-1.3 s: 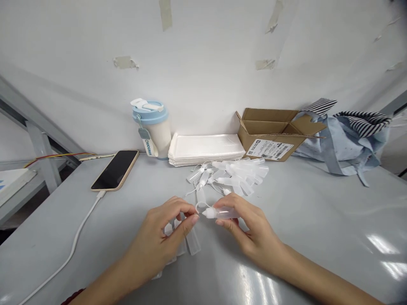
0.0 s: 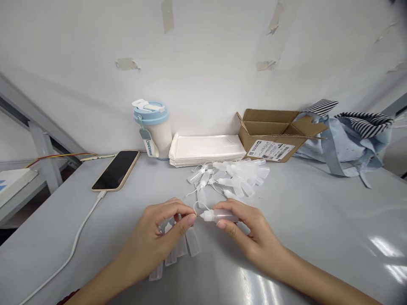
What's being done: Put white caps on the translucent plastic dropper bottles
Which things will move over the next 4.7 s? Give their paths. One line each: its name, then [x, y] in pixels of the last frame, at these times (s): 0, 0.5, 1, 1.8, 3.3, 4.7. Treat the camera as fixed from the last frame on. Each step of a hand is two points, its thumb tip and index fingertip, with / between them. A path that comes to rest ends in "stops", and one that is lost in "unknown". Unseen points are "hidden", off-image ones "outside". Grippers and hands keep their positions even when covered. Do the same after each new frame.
translucent dropper bottle with white cap: [219, 216] [218, 222] [218, 222] [217, 223] [214, 220] [197, 239]
translucent dropper bottle with white cap: [232, 196] [232, 196] [232, 196] [232, 196] [232, 196] [223, 211]
left hand: [195, 214]/[198, 226] [197, 219]/[197, 234] [193, 224]/[201, 225] [196, 223]/[203, 233] [195, 215]/[198, 224] [192, 210]/[197, 208]
right hand: [219, 219]/[211, 216] [217, 228]/[209, 228] [218, 228]/[209, 223] [216, 226]/[207, 223] [212, 226]/[205, 222] [220, 211]/[214, 207]

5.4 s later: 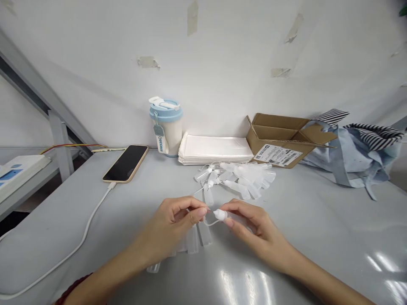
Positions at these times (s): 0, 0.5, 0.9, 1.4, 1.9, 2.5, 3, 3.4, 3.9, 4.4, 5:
translucent dropper bottle with white cap: [229, 218] [229, 218] [230, 218] [232, 224] [233, 223] [234, 228] [235, 227] [235, 226] [235, 223] [208, 225] [218, 224]
translucent dropper bottle with white cap: [208, 194] [208, 194] [208, 194] [208, 194] [208, 194] [208, 194] [208, 194] [208, 194] [208, 194] [208, 194] [224, 203]
left hand: [206, 207]/[207, 221] [208, 211]/[212, 223] [208, 211]/[212, 223] [207, 220]/[210, 233] [207, 221]/[213, 225] [211, 222]/[210, 236] [212, 223]/[210, 240] [213, 220]/[210, 234] [214, 217]/[212, 228] [195, 198]/[187, 213] [204, 218]/[206, 220]
right hand: [226, 219]/[216, 215] [226, 218]/[216, 215] [227, 220]/[217, 217] [226, 227]/[216, 222] [226, 227]/[216, 222] [226, 230]/[215, 228] [226, 232]/[215, 228] [227, 230]/[216, 227] [226, 226]/[217, 224] [218, 224]/[205, 206] [225, 211]/[222, 215]

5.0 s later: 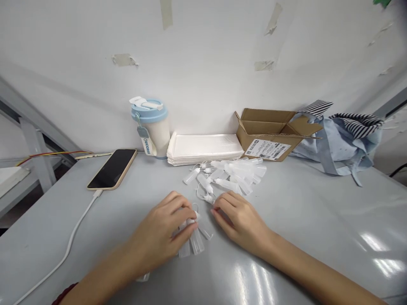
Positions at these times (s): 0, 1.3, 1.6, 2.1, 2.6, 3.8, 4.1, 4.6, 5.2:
translucent dropper bottle with white cap: [215, 202] [216, 208] [217, 210] [217, 213] [218, 216] [218, 218] [217, 218] [217, 215] [193, 230]
left hand: [194, 220]/[197, 222] [187, 205]/[191, 208] [189, 211]/[192, 217] [190, 211]/[195, 217] [189, 215]/[198, 220] [196, 216]/[198, 228] [198, 216]/[199, 228] [197, 216]/[198, 221] [185, 199]/[181, 213]
right hand: [216, 210]/[214, 215] [220, 209]/[214, 206] [220, 211]/[213, 209] [221, 211]/[213, 212] [221, 216]/[212, 215] [221, 217]/[212, 215] [221, 219]/[212, 217] [221, 216]/[214, 213] [214, 206]/[196, 199]

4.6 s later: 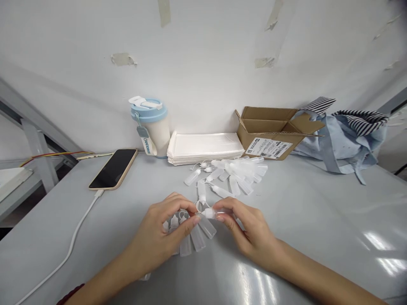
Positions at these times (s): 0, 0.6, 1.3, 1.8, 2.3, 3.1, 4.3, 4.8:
translucent dropper bottle with white cap: [207, 227] [207, 227] [207, 227] [217, 214] [213, 228] stops
translucent dropper bottle with white cap: [218, 214] [194, 229] [206, 231] [211, 239] [205, 240] stops
translucent dropper bottle with white cap: [202, 191] [210, 190] [216, 188] [236, 181] [228, 199] [222, 212] [219, 220] [220, 208]
left hand: [197, 215]/[198, 220] [185, 198]/[182, 212] [194, 213]/[203, 211] [218, 259]/[222, 220] [209, 236]/[213, 221] [197, 209]/[197, 216] [195, 220]/[204, 224] [191, 211]/[195, 208]
right hand: [222, 216]/[215, 212] [215, 205]/[196, 198] [214, 205]/[206, 203] [235, 185]/[223, 177] [225, 198]/[215, 189] [219, 206]/[212, 203] [215, 216]/[207, 216] [219, 205]/[213, 207]

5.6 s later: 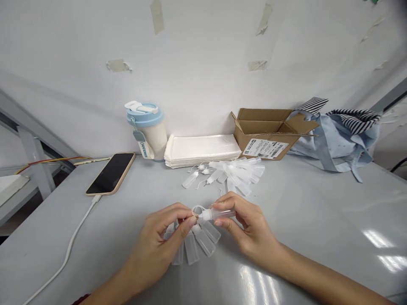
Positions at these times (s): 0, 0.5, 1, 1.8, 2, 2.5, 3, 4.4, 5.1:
translucent dropper bottle with white cap: [218, 214] [218, 216] [218, 212] [216, 219] [213, 223] [220, 213] [213, 219] [221, 232] [224, 218]
left hand: [195, 217]/[198, 230] [195, 219]/[198, 232] [192, 211]/[196, 220] [194, 217]/[196, 230] [193, 216]/[201, 226] [186, 208]/[193, 214] [186, 208]/[192, 217] [190, 218]/[196, 205] [192, 220]/[200, 222]
right hand: [218, 217]/[213, 213] [218, 219]/[212, 215] [216, 217]/[215, 210] [215, 223]/[212, 220] [212, 231]/[208, 219] [215, 216]/[214, 202] [219, 211]/[215, 211] [218, 227]/[217, 232] [223, 211]/[229, 231]

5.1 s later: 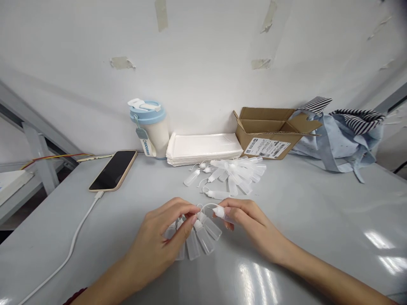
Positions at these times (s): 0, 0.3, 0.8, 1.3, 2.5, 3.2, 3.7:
translucent dropper bottle with white cap: [225, 215] [224, 222] [224, 223] [223, 225] [217, 214] [216, 216] [216, 213]
left hand: [194, 217]/[201, 219] [196, 218]/[204, 224] [198, 218]/[205, 225] [199, 224]/[207, 228] [193, 215]/[198, 221] [194, 216]/[199, 223] [191, 214]/[194, 213]
right hand: [224, 209]/[230, 228] [221, 216]/[227, 235] [220, 218]/[220, 236] [218, 219]/[222, 239] [216, 211]/[215, 226] [214, 213]/[213, 226] [215, 210]/[210, 220]

